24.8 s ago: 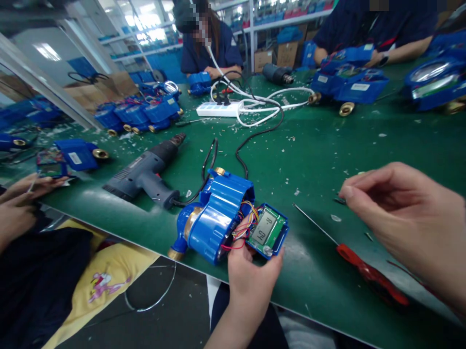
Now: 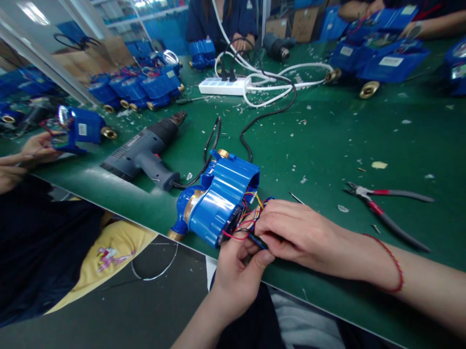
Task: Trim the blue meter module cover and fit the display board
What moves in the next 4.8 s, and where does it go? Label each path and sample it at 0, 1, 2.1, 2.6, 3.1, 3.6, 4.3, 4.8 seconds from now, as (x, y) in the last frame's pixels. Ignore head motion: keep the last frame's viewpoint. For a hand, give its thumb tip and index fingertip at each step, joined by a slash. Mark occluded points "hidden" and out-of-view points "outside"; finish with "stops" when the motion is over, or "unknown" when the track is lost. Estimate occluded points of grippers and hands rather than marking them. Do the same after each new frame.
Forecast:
blue meter module cover with display board: (262, 229) (256, 235) (275, 231) (275, 230) (271, 223) (267, 224) stops
left hand: (276, 250)/(271, 236) (289, 258)/(272, 239) (294, 269)/(262, 221) (291, 266)/(260, 225) (285, 254)/(267, 232) (269, 246)/(262, 238) (290, 247)/(254, 223) (296, 248)/(249, 221)
right hand: (259, 235)/(259, 241) (257, 233)/(263, 248) (299, 167)/(308, 180) (290, 192)/(290, 199) (285, 255)/(270, 267) (284, 267)/(257, 252) (290, 206)/(282, 214) (281, 205)/(272, 200)

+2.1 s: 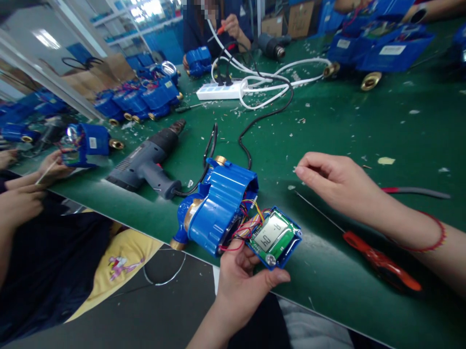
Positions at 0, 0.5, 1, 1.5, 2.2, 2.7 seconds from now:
blue meter module cover with display board: (275, 238) (276, 237) (271, 230) (267, 231) stops
left hand: (296, 279)/(262, 227) (293, 275)/(260, 232) (287, 262)/(268, 239) (270, 253)/(263, 245) (291, 254)/(253, 230) (296, 256)/(248, 229)
right hand: (296, 170)/(307, 184) (288, 197)/(288, 204) (283, 266)/(271, 277) (283, 279)/(257, 261) (289, 211)/(281, 220) (280, 211)/(271, 206)

